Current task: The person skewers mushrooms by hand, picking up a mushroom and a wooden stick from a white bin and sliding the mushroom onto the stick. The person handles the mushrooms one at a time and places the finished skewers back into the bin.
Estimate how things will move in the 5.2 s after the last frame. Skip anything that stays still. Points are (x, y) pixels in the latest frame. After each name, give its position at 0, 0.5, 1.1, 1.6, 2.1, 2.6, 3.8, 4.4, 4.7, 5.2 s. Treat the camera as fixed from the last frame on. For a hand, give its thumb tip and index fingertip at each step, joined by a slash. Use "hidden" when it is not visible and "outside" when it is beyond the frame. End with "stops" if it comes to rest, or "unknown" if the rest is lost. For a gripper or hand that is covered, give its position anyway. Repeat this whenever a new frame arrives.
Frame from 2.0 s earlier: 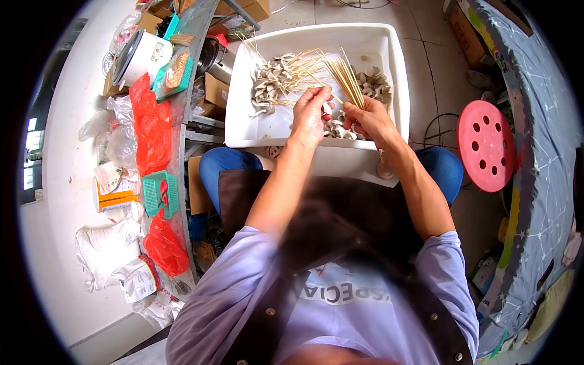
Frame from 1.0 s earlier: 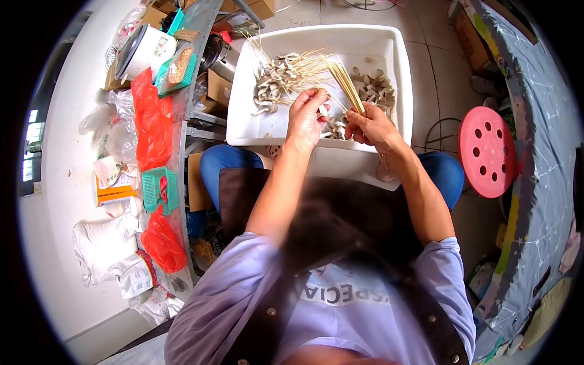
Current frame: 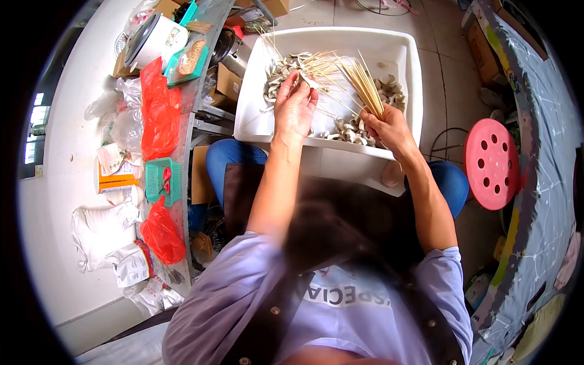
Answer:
bundle of wooden skewers: (366, 89) (365, 90) (407, 79) (395, 75) (377, 84) (371, 87) (360, 93) (357, 94) (388, 83) (384, 80)
gray-white mushroom piece: (308, 81) (315, 84) (277, 79) hidden hidden hidden hidden hidden hidden hidden
gray-white mushroom piece: hidden hidden (307, 129) (314, 113) (325, 92) (322, 84) (316, 73) (322, 75) (294, 74) hidden
single wooden skewer: hidden hidden hidden hidden hidden (349, 89) (340, 96) (341, 98) (317, 88) hidden
left hand: (304, 83)/(296, 72) (318, 89)/(310, 75) (284, 78)/(279, 81) (312, 125)/(313, 124) (326, 94)/(329, 87) (319, 85)/(323, 75) (314, 76)/(309, 69) (317, 73)/(322, 76) (288, 69)/(297, 74) (303, 130)/(303, 123)
right hand: (364, 114)/(365, 119) (363, 115)/(364, 120) (395, 91)/(390, 96) (384, 93)/(380, 100) (374, 111)/(366, 106) (371, 109)/(363, 108) (360, 115)/(353, 116) (359, 115)/(353, 116) (381, 102)/(376, 101) (378, 101)/(370, 99)

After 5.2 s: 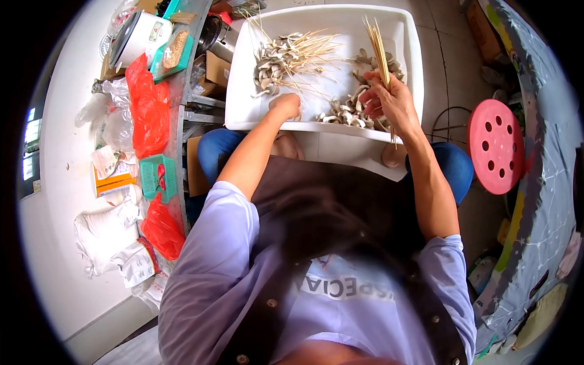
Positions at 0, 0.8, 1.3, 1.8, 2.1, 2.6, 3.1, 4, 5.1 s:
bundle of wooden skewers: (381, 58) (365, 69) (354, 75) (360, 70) (360, 70) (358, 76) (390, 60) (363, 70) (361, 70)
gray-white mushroom piece: (297, 117) (300, 80) (300, 77) (312, 76) (313, 79) (333, 86) hidden hidden hidden
gray-white mushroom piece: hidden hidden hidden hidden hidden hidden (346, 107) (316, 56) (322, 55)
single wooden skewer: hidden hidden hidden hidden hidden hidden (366, 63) (342, 79) (343, 79)
left hand: (297, 114)/(296, 106) (300, 81)/(301, 74) (300, 76)/(301, 66) (318, 85)/(318, 63) (310, 82)/(313, 70) (339, 78)/(338, 81) (346, 108)/(347, 102) (315, 59)/(321, 59) (316, 55)/(322, 64)
right hand: (375, 81)/(365, 79) (362, 87)/(356, 91) (356, 93)/(354, 102) (361, 90)/(356, 101) (360, 92)/(357, 99) (356, 96)/(352, 105) (377, 81)/(372, 84) (362, 92)/(359, 97) (362, 95)/(359, 98)

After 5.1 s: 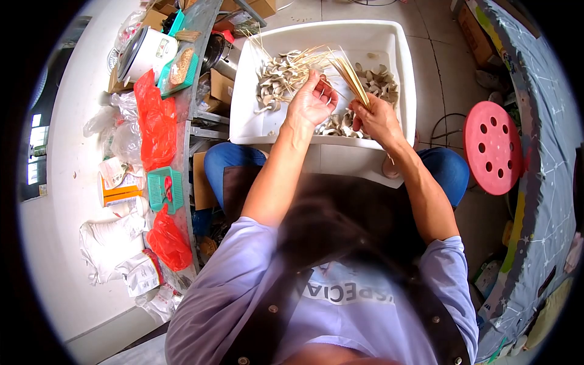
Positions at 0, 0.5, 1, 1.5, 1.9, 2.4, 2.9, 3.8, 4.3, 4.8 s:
bundle of wooden skewers: (353, 82) (351, 80) (350, 81) (403, 65) (390, 63) (380, 66) (364, 75) (362, 77) stops
gray-white mushroom piece: (317, 70) (317, 67) (319, 70) (270, 75) hidden hidden hidden hidden hidden hidden
gray-white mushroom piece: hidden hidden hidden hidden hidden (347, 114) (325, 90) (336, 79) (312, 66) (309, 65)
single wooden skewer: hidden hidden hidden hidden hidden hidden hidden (346, 95) (336, 87) (334, 88)
left hand: (312, 70)/(318, 78) (312, 68)/(316, 74) (315, 72)/(321, 77) (272, 73)/(278, 75) (346, 122)/(344, 113) (343, 127)/(346, 115) (323, 94)/(324, 75) (331, 77)/(334, 80) (309, 71)/(303, 61) (304, 69)/(301, 58)
right hand: (355, 105)/(352, 109) (352, 104)/(348, 110) (348, 106)/(345, 111) (392, 76)/(382, 79) (380, 76)/(371, 82) (372, 87)/(366, 91) (361, 96)/(355, 102) (356, 100)/(352, 106) (359, 104)/(358, 104) (358, 104)/(356, 103)

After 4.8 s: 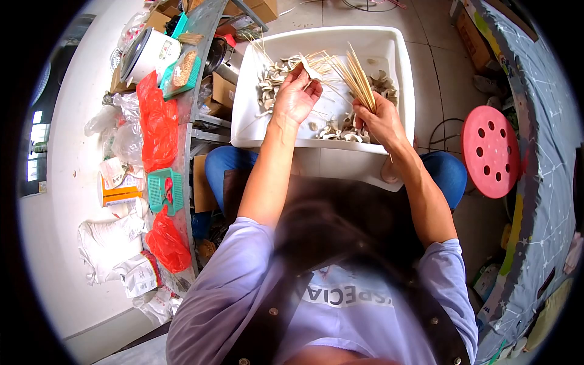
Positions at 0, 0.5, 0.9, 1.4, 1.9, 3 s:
bundle of wooden skewers: (360, 84) (358, 84) (359, 84) (359, 85) (358, 82) (385, 68)
gray-white mushroom piece: (310, 69) (312, 70) (318, 74) (325, 81) (334, 92) hidden
left hand: (306, 73)/(303, 63) (307, 72)/(305, 62) (314, 74)/(311, 66) (319, 78)/(319, 72) (326, 86)/(329, 84) (344, 104)/(343, 99)
right hand: (358, 108)/(356, 107) (356, 108)/(353, 107) (356, 107)/(354, 108) (356, 108)/(354, 109) (359, 105)/(356, 107) (377, 83)/(369, 88)

